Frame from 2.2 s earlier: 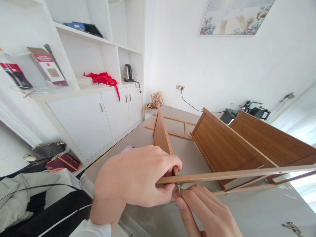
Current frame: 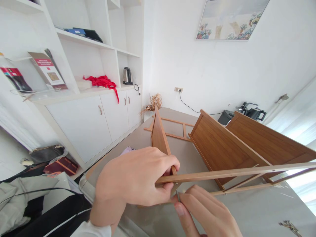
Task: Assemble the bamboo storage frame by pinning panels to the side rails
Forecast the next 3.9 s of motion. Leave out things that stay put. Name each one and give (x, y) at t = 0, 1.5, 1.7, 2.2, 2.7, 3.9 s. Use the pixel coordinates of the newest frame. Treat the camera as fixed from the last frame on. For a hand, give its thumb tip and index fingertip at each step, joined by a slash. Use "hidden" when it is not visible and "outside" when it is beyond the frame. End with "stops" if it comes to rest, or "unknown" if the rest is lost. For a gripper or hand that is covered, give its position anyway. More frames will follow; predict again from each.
small metal hex key: (178, 196) hidden (178, 189) (177, 188) (177, 188) (179, 191)

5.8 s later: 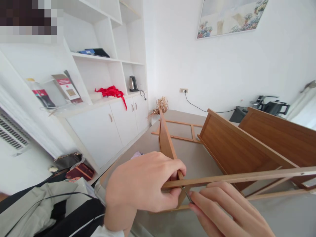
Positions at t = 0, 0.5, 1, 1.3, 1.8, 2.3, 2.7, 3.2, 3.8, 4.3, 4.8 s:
small metal hex key: hidden hidden (185, 194) (187, 197) (210, 203) (209, 198) (202, 195) (191, 189) (189, 190) (189, 189) (188, 188)
bamboo shelf panel: (167, 143) (166, 142) (168, 141) (170, 143) (177, 164) (172, 161) (172, 159) (170, 159) (173, 152) (170, 144) (168, 138)
bamboo side rail frame: (252, 184) (249, 184) (257, 185) (278, 198) outside (315, 220) (315, 226) (276, 206) (281, 200) (256, 185) (248, 180)
left hand: (173, 187)/(180, 182) (174, 190)/(181, 183) (172, 188)/(183, 181) (176, 191)/(186, 179) (184, 200)/(187, 161) (185, 193)/(190, 174) (190, 158)/(179, 169) (184, 151)/(175, 166) (191, 174)/(189, 173) (187, 179)/(186, 171) (184, 179)/(186, 168)

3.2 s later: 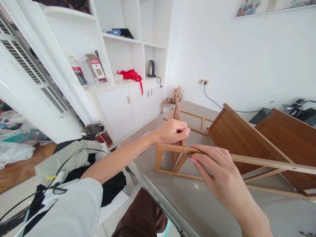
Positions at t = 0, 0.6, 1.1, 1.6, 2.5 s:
bamboo shelf panel: (177, 135) (180, 129) (179, 123) (179, 119) (176, 119)
bamboo side rail frame: (249, 171) (254, 168) (240, 158) (235, 154) (234, 155)
left hand: (189, 131)/(180, 141) (192, 145)/(190, 146) (188, 147)/(189, 145) stops

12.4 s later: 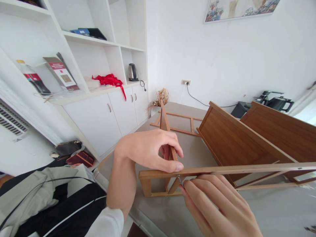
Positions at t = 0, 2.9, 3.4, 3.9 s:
right hand: (192, 191)/(186, 192) (191, 191)/(184, 182) (189, 188)/(184, 187) (188, 189)/(184, 189)

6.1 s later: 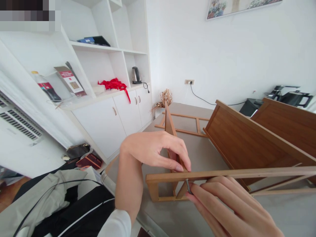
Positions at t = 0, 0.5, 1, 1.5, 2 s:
small metal hex key: (189, 187) (190, 187) (192, 187) (227, 221) hidden
bamboo shelf panel: (171, 130) (171, 129) (172, 129) (173, 146) (173, 146)
bamboo side rail frame: (254, 180) (254, 180) (254, 180) (254, 180) (298, 201)
left hand: (184, 172)/(193, 177) (185, 172)/(191, 178) (185, 167)/(196, 173) (144, 175)/(145, 149) (175, 203)/(169, 184)

